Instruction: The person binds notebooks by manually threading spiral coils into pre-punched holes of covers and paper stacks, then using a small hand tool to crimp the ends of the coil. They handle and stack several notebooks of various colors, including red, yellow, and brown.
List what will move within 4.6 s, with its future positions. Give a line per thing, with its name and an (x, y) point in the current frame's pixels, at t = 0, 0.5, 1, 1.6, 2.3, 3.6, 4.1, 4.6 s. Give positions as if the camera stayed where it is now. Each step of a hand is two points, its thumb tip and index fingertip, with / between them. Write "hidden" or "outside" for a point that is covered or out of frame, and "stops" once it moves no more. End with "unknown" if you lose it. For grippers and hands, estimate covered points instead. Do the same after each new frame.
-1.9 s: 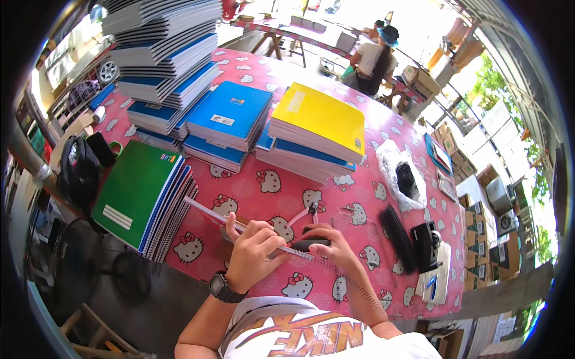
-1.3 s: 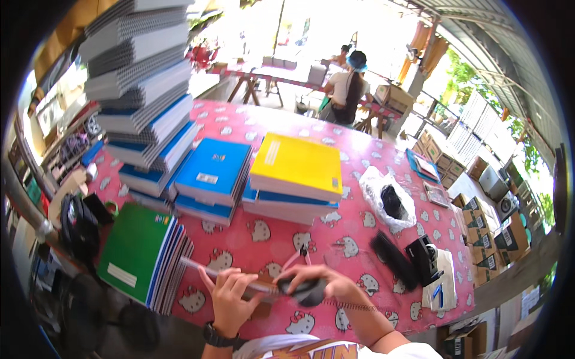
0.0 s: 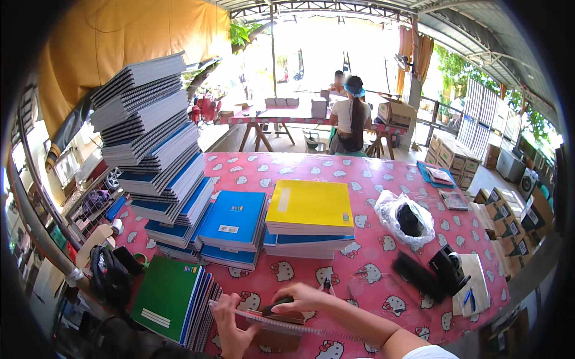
red notebook: (262, 321) (277, 322) (282, 319) (279, 315) (302, 327) (294, 333) (295, 336) (159, 310)
black rubber pad: (278, 304) (285, 298) (279, 291) (256, 291) (315, 296) stops
black spiral coil: (301, 328) (298, 324) (295, 323) (277, 313) (294, 310) (295, 328) (296, 329) (180, 306)
left hand: (258, 321)/(233, 295) (238, 309)/(226, 292) (243, 307)/(228, 291) (241, 302)/(230, 287) (293, 315)/(288, 306) (300, 328)/(296, 323) (305, 327)/(302, 326) (160, 234)/(153, 254)
right hand: (276, 311)/(274, 304) (280, 304)/(278, 292) (278, 298)/(266, 292) (260, 298)/(251, 291) (293, 322)/(295, 306) (296, 334)/(300, 322) (299, 335)/(299, 324) (358, 300)/(355, 283)

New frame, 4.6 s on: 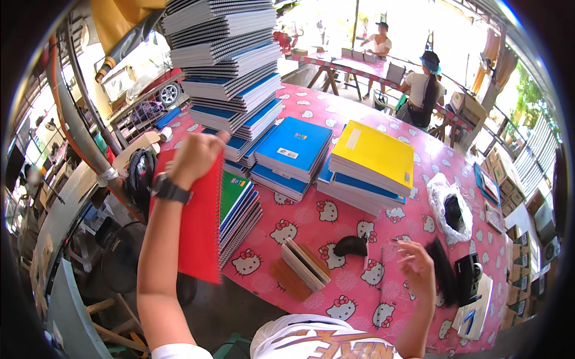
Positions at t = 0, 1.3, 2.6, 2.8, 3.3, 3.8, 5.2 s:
red notebook: (196, 215) (200, 208) (211, 208) stops
yellow notebook: (375, 153) (374, 148) (308, 263) (311, 258) (332, 251) (303, 252) (309, 248)
black spiral coil: (220, 215) (230, 217) stops
black spiral coil: hidden hidden hidden hidden hidden (387, 256) (381, 273)
left hand: (226, 134)/(210, 155) (249, 203)/(245, 178) (266, 250)/(269, 241) (261, 251)/(262, 240) (278, 236)/(281, 227) (263, 231)/(264, 227) (363, 270)/(361, 250)
right hand: (398, 262)/(402, 243) (372, 176)/(376, 168) (318, 308)/(306, 299) (345, 285)/(356, 267) (352, 276)/(352, 269) (376, 264)/(379, 258) (366, 272)/(366, 264)

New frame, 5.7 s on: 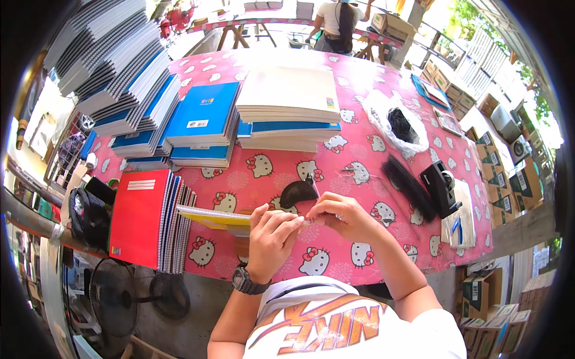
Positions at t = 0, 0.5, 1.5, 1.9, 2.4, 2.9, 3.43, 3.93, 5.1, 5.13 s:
yellow notebook: (235, 221) (238, 223) (232, 220) (235, 220) (231, 221) (234, 220) (234, 223) (234, 223) (275, 242) (275, 242)
black rubber pad: (297, 193) (297, 193) (295, 200) (344, 204) (356, 179) (322, 196) (300, 197) (290, 195) (307, 217) (308, 215)
black spiral coil: (323, 222) (325, 230) (348, 226) (346, 230) (348, 216) (349, 215) (339, 219) (334, 219) (329, 249) (325, 249)
left hand: (298, 227)/(301, 222) (297, 228)/(298, 225) (308, 229)/(304, 221) (308, 224)/(303, 219) (304, 219)/(299, 214) (308, 225)/(298, 219) (287, 226)/(274, 219) (271, 223)/(255, 215) (288, 244)/(270, 234) (287, 244)/(269, 234)
right hand: (318, 221)/(310, 215) (317, 231)/(309, 224) (302, 206)/(299, 186) (350, 221)/(354, 205) (356, 194)/(351, 179) (327, 197)/(316, 193) (314, 206)/(299, 203) (289, 205)/(283, 195) (303, 230)/(305, 206) (309, 233)/(304, 211)

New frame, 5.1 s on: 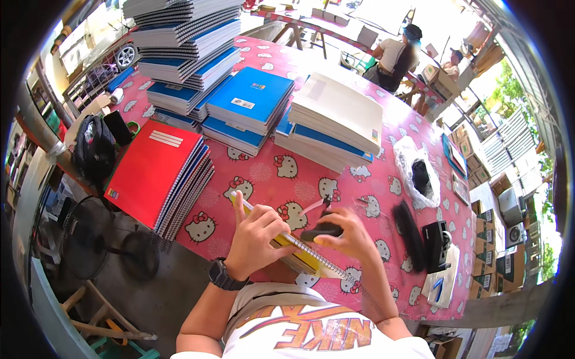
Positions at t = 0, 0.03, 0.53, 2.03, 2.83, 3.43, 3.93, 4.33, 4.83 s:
yellow notebook: (286, 244) (286, 244) (285, 248) (291, 246) (288, 246) (332, 252) (326, 263) (320, 258) (132, 158)
black rubber pad: (322, 232) (325, 229) (316, 227) (290, 223) (269, 201) (322, 207) stops
black spiral coil: (331, 267) (329, 266) (333, 274) (321, 264) (295, 244) (342, 228) (336, 241) (326, 239) (93, 139)
left hand: (296, 250)/(284, 235) (296, 250)/(284, 234) (295, 252)/(285, 207) (254, 215)/(247, 193) (249, 211)/(247, 194) (321, 227)/(325, 214) (319, 240)/(319, 232) (320, 239)/(318, 228) (85, 187)/(82, 181)
right hand: (314, 242)/(321, 220) (322, 247)/(321, 224) (309, 240)/(305, 219) (292, 221)/(281, 206) (277, 211)/(274, 197) (334, 239)/(344, 215) (321, 246)/(335, 236) (323, 245)/(330, 231) (312, 181)/(312, 170)

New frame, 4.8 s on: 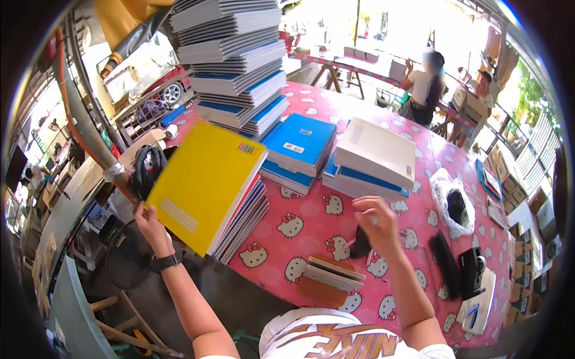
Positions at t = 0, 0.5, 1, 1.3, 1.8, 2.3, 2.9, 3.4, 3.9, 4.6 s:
yellow notebook: (205, 186) (221, 198) (221, 201) (222, 198) stops
cream notebook: (377, 149) (377, 149) (377, 149) (377, 149) (388, 149) (392, 150) (340, 254) (362, 260) (328, 250) (336, 244)
wooden notebook stand: (330, 281) (330, 281) (330, 281) (330, 281) (330, 281) (342, 272) (337, 265) (332, 257) stops
black spiral coil: (167, 164) (197, 178) stops
left hand: (156, 202)/(153, 197) (173, 202)/(174, 196) (177, 205)/(181, 200) (175, 206)/(177, 200) (289, 262)/(273, 238) (334, 272)/(332, 248) (294, 243)/(289, 231) (314, 242)/(311, 233) (290, 228)/(291, 220) (378, 287)/(376, 250)
right hand: (362, 213)/(362, 204) (265, 171)/(266, 168) (263, 168)/(263, 177) (263, 171)/(263, 173) (371, 167)/(372, 161) (381, 160)/(378, 160) (336, 296)/(335, 286) (379, 277)/(381, 269) (365, 281)/(364, 269) (399, 277)/(399, 266)

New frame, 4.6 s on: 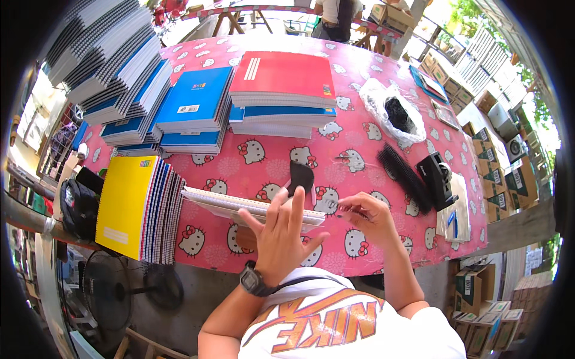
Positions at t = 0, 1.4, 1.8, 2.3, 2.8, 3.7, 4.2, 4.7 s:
black rubber pad: (300, 178) (300, 178) (300, 178) (300, 178) (300, 178) (304, 175) (341, 220) (332, 210)
black spiral coil: (352, 210) (355, 217) (348, 220) (350, 219) (346, 219) (339, 229) (351, 231) (355, 215)
left hand: (324, 235)/(301, 196) (317, 227)/(318, 205) (305, 226)/(307, 224) (307, 224)/(309, 222) (310, 224)/(311, 216) (314, 232)/(315, 220) (319, 226)/(314, 214) (320, 229)/(314, 221)
right hand: (346, 214)/(341, 202) (334, 222)/(328, 213) (335, 226)/(327, 219) (332, 224)/(326, 215) (329, 225)/(323, 207) (313, 193)/(304, 163) (332, 239)/(342, 209) (329, 224)/(337, 198)

